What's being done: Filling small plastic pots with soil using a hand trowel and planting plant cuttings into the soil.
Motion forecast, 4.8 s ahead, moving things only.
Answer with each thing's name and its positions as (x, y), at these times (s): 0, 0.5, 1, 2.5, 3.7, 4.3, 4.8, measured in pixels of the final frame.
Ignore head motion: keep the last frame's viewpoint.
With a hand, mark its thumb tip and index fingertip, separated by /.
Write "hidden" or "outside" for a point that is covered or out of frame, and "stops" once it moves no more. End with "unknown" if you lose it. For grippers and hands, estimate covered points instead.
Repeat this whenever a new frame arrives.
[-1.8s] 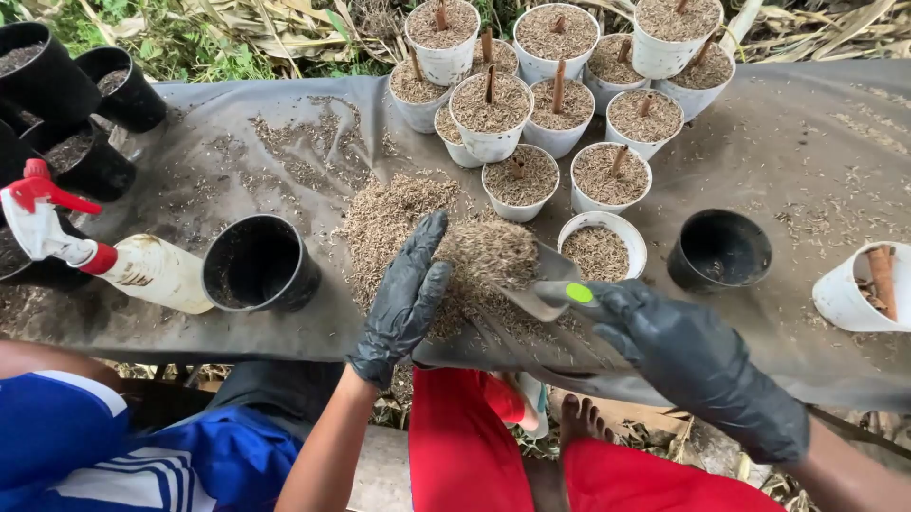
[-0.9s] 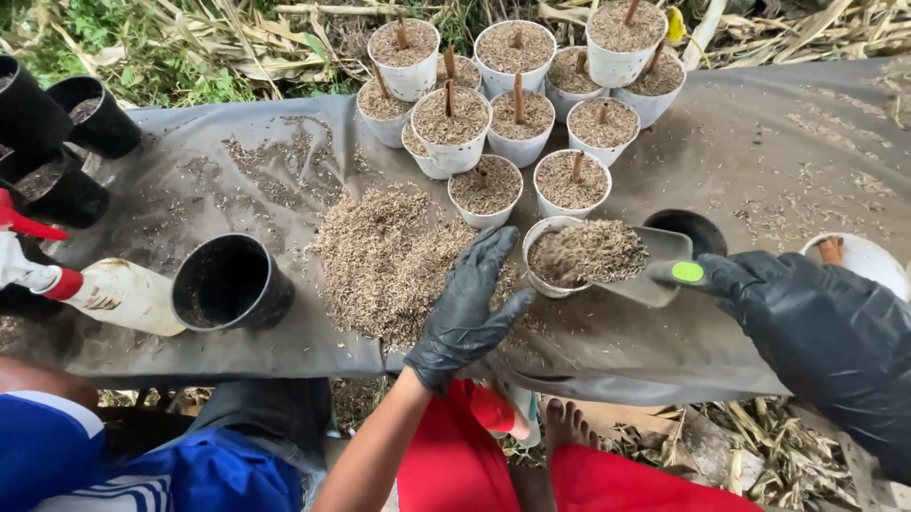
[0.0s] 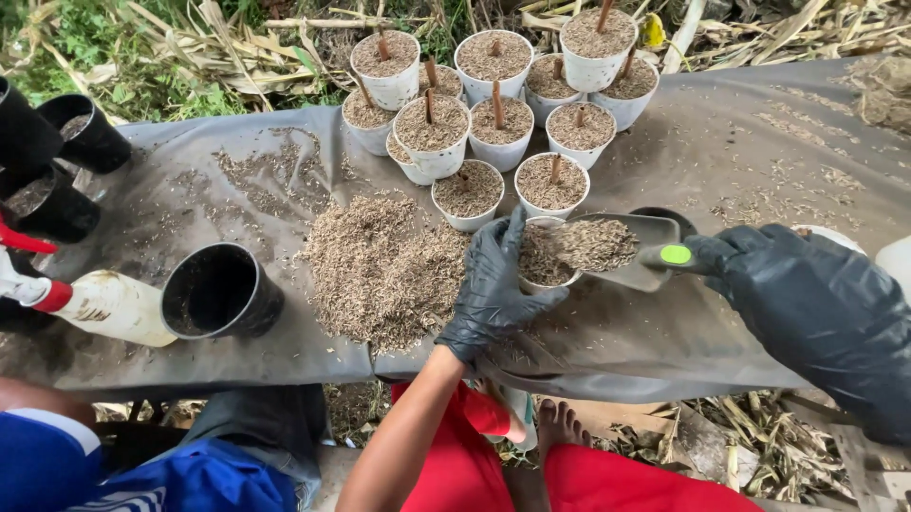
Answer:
hand trowel with black and green handle: (655, 255) (655, 251) (659, 248) (662, 243) (526, 254) (567, 222) (758, 204)
left hand: (565, 291)/(517, 202) (572, 295)/(514, 203) (572, 297)/(520, 210) (576, 288)/(514, 220) (420, 291)/(413, 286) (426, 277)/(425, 279) (530, 298)/(511, 238)
right hand: (696, 250)/(730, 269) (697, 268)/(726, 229) (702, 262)/(704, 220) (705, 256)/(696, 235) (569, 284)/(562, 260) (596, 262)/(611, 220) (779, 265)/(791, 225)

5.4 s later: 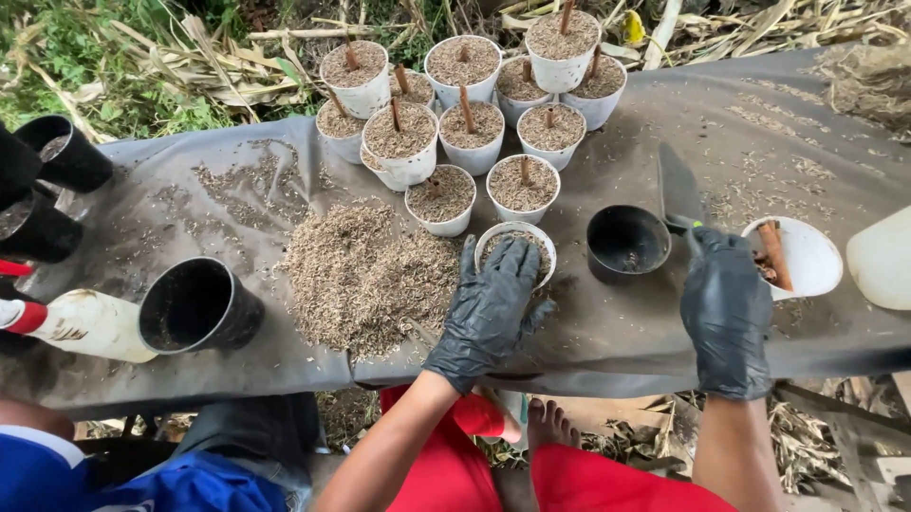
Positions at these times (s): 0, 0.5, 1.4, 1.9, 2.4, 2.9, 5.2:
hand trowel with black and green handle: (685, 210) (676, 226) (676, 234) stops
left hand: (550, 300)/(538, 248) (538, 303)/(529, 261) (517, 298)/(512, 277) (520, 299)/(517, 276) (536, 314)/(534, 281) (530, 299)/(513, 253) (538, 301)/(529, 244)
right hand: (704, 251)/(700, 232) (665, 292)/(680, 239) (726, 271)/(751, 254) (737, 277)/(773, 247) (763, 260)/(792, 242) (781, 263)/(794, 242) outside

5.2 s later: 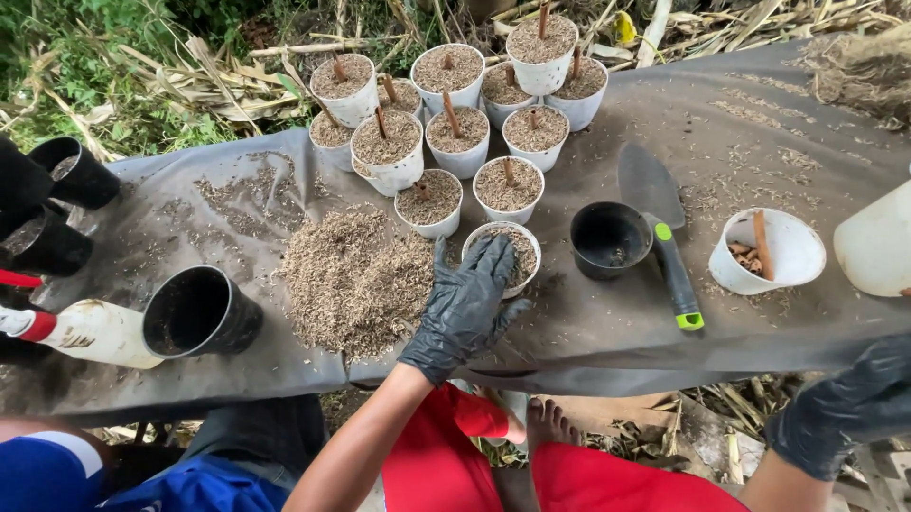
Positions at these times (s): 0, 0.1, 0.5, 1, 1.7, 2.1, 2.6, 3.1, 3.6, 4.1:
brown stick cutting: hidden hidden (837, 249) (751, 258) hidden hidden hidden hidden hidden hidden
brown stick cutting: hidden hidden hidden hidden hidden (750, 231) (813, 231) (536, 274) (547, 247) (586, 251)
left hand: (524, 301)/(513, 245) (522, 301)/(512, 246) (531, 295)/(527, 244) (530, 296)/(529, 249) (524, 302)/(523, 248) (516, 300)/(515, 248) (493, 302)/(477, 253) (434, 293)/(427, 290) (488, 291)/(479, 245) (535, 291)/(528, 242)
right hand: (903, 346)/outside (904, 354)/(890, 353) (790, 268)/(829, 239) (738, 265)/(759, 265) (735, 241)/(779, 222) (736, 245)/(755, 233) (804, 246)/(816, 220) (551, 272)/(549, 262) (543, 250)/(544, 242) (583, 261)/(587, 242)

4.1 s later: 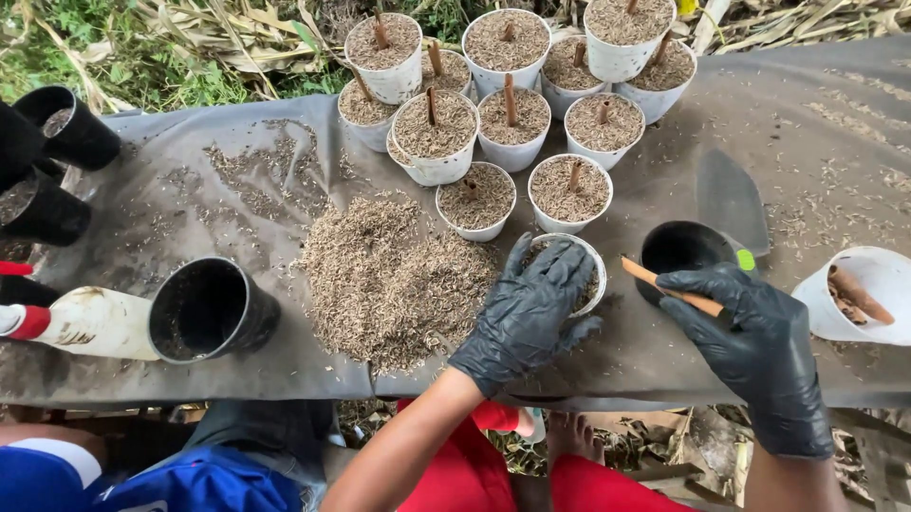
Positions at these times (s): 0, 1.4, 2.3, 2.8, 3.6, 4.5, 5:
brown stick cutting: (672, 287) (646, 306) (645, 331) (636, 340) (609, 284) (584, 280) (576, 280)
left hand: (597, 320)/(592, 261) (572, 344)/(565, 285) (577, 323)/(564, 260) (578, 325)/(569, 258) (555, 351)/(554, 285) (553, 326)/(521, 260) (555, 324)/(521, 262)
right hand: (666, 298)/(676, 277) (644, 294)/(657, 301) (649, 316)/(656, 329) (638, 331)/(637, 331) (596, 280)/(608, 272) (573, 270)/(582, 267) (563, 270)/(572, 270)

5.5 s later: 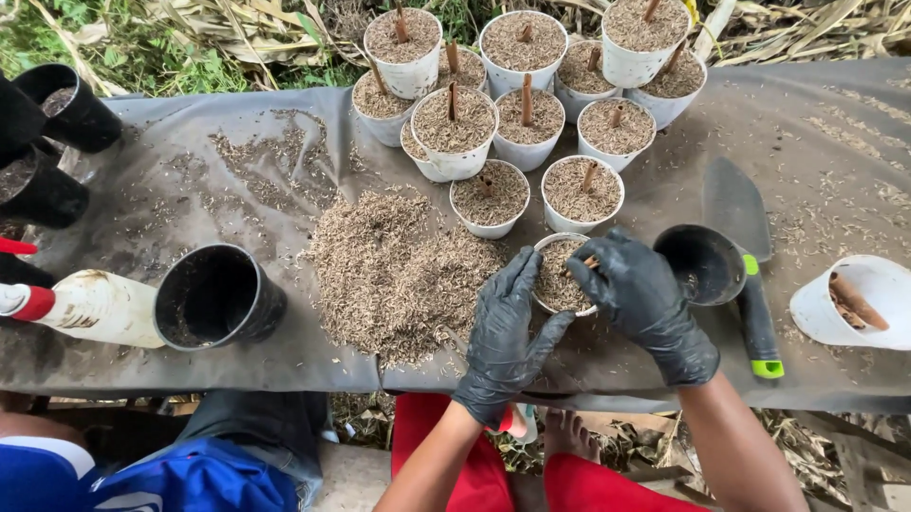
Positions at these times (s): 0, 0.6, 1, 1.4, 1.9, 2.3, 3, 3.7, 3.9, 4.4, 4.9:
left hand: (572, 319)/(539, 258) (571, 320)/(545, 257) (570, 319)/(545, 254) (569, 320)/(544, 259) (569, 319)/(543, 256) (570, 324)/(546, 258) (571, 324)/(561, 266) (582, 326)/(575, 238) (583, 326)/(580, 242) (574, 323)/(562, 257) (578, 319)/(570, 252)
right hand: (567, 262)/(576, 262) (559, 268)/(569, 268) (560, 272)/(570, 270) (561, 280)/(563, 275) (555, 277)/(562, 270) (573, 286)/(579, 250) (578, 323)/(583, 278) (578, 312)/(579, 256) (578, 314)/(575, 257) (585, 321)/(586, 261) (575, 321)/(579, 257)

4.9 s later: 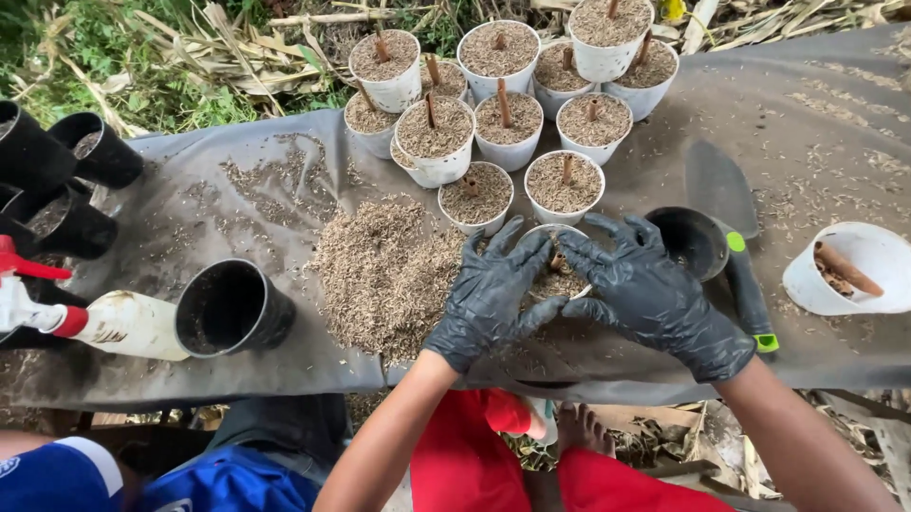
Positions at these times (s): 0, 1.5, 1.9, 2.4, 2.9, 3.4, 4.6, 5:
left hand: (564, 307)/(553, 244) (542, 312)/(541, 299) (549, 315)/(539, 282) (552, 323)/(552, 276) (551, 321)/(540, 261) (563, 313)/(551, 245) (558, 314)/(545, 252) (542, 325)/(532, 266)
right hand: (565, 310)/(565, 248) (561, 310)/(569, 295) (560, 308)/(571, 284) (559, 314)/(558, 286) (573, 317)/(565, 263) (562, 314)/(555, 252) (575, 313)/(568, 258) (583, 308)/(569, 264)

